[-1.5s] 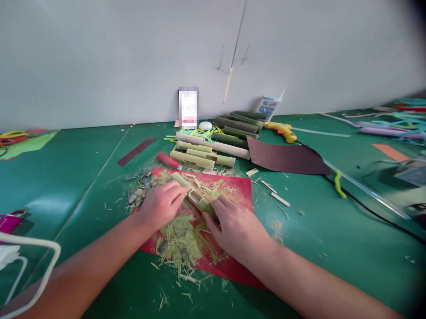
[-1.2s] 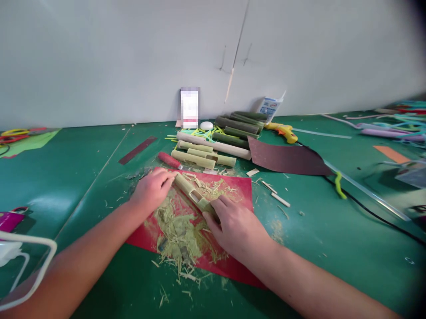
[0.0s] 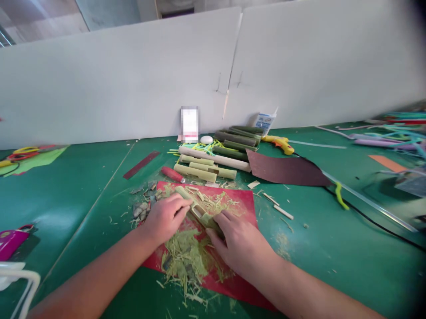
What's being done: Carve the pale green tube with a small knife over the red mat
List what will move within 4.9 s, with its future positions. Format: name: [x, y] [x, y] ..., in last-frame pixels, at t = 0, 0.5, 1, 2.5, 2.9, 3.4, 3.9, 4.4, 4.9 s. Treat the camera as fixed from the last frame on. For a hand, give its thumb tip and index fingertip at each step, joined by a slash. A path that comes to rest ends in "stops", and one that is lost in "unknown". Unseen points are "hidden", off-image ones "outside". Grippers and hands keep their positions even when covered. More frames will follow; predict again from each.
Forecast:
small knife blade: [190, 205] [182, 195] [182, 190] [181, 189] [191, 207] [191, 207] [185, 194] [182, 188] [180, 188]

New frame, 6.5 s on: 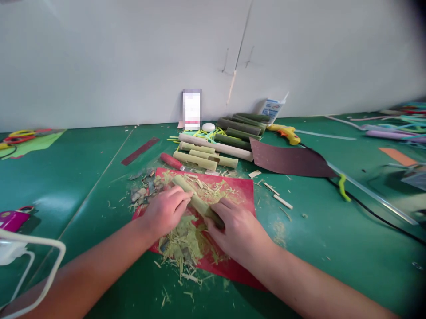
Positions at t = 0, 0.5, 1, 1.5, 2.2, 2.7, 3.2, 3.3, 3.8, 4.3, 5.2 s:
small knife blade: [191, 196] [184, 185] [178, 177] [187, 187] [179, 175] [179, 175] [184, 182] [184, 184] [180, 178] [207, 207] [193, 195]
left hand: [182, 191]/[188, 188] [184, 191]/[189, 186] [181, 188]/[186, 184] [184, 191]/[190, 188] [180, 186]/[186, 182] [182, 187]/[187, 184] [186, 192]/[192, 188] [185, 191]/[191, 186] [185, 192]/[190, 189] [193, 206]/[202, 200] [185, 193]/[192, 188]
right hand: [210, 216]/[212, 220] [210, 214]/[213, 220] [210, 212]/[209, 210] [210, 212]/[210, 213] stops

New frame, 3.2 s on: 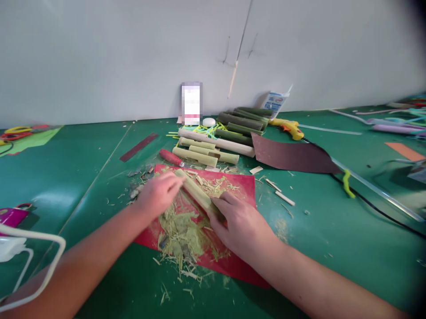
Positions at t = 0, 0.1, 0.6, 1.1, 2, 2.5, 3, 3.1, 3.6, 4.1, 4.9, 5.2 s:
small knife blade: [183, 180] [184, 182] [180, 176] [207, 205] [193, 193] [178, 173] [193, 189] [178, 171] [185, 181] [204, 201] [183, 177] [184, 179]
left hand: [186, 190]/[192, 185] [185, 189]/[191, 184] [185, 190]/[189, 187] [193, 204]/[202, 197] [185, 191]/[192, 186] [182, 186]/[187, 181] [185, 188]/[192, 182] [182, 183]/[187, 179] [187, 189]/[194, 185] [193, 197]/[201, 192] [184, 186]/[189, 182] [187, 190]/[192, 187]
right hand: [211, 209]/[212, 213] [212, 210]/[213, 213] [212, 209]/[213, 213] [211, 210]/[212, 212] [211, 211]/[212, 213] [212, 210]/[213, 214] [214, 207]/[215, 213] [215, 207]/[215, 212] [215, 207]/[215, 211] [214, 209]/[215, 213] [214, 218]/[212, 212] [214, 218]/[213, 213]

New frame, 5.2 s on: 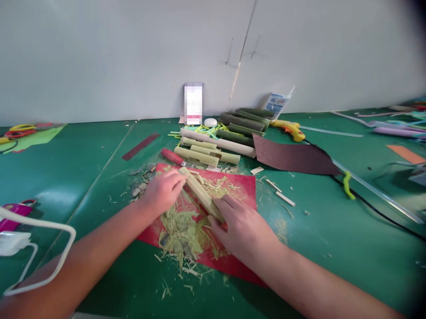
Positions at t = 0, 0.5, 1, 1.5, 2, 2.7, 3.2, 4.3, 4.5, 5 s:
small knife blade: [186, 178] [191, 185] [205, 203] [207, 208] [191, 188] [205, 202] [206, 205] [187, 177] [201, 200] [204, 203]
left hand: [188, 189]/[193, 186] [191, 194]/[197, 190] [195, 199]/[202, 195] [195, 200]/[203, 199] [191, 193]/[198, 194] [196, 198]/[205, 196] [196, 197]/[202, 196] [189, 188]/[195, 185] [192, 195]/[199, 192] [194, 198]/[202, 196]

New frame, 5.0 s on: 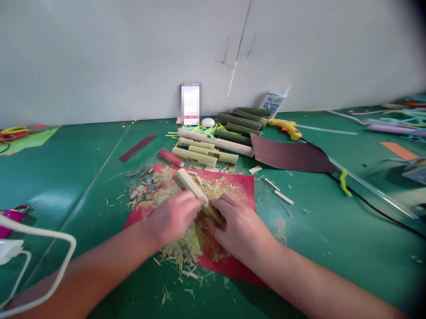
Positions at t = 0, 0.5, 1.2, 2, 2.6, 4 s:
small knife blade: [203, 203] [183, 173] [203, 203] [200, 197] [203, 204] [198, 198]
left hand: [193, 197]/[202, 196] [187, 186]/[192, 185] [192, 196]/[199, 193] [192, 193]/[200, 189] [193, 198]/[201, 194] [189, 194]/[198, 190]

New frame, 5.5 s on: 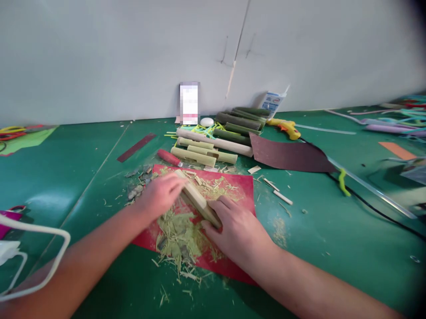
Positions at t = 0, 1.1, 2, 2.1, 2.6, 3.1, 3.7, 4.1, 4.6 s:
small knife blade: [186, 181] [167, 173] [179, 175] [182, 177] [186, 184] [192, 191] [187, 184] [207, 206] [191, 189]
left hand: [187, 192]/[193, 189] [166, 176]/[172, 173] [175, 177]/[180, 173] [179, 179]/[183, 174] [188, 193]/[193, 192] [191, 199]/[199, 195] [191, 197]/[198, 194] [194, 203]/[203, 198] [191, 199]/[199, 194]
right hand: [209, 221]/[209, 214] [210, 222]/[213, 221] [213, 217]/[217, 216] [214, 217]/[217, 215] [211, 219]/[214, 216] [208, 219]/[212, 214] [213, 217]/[218, 220] stops

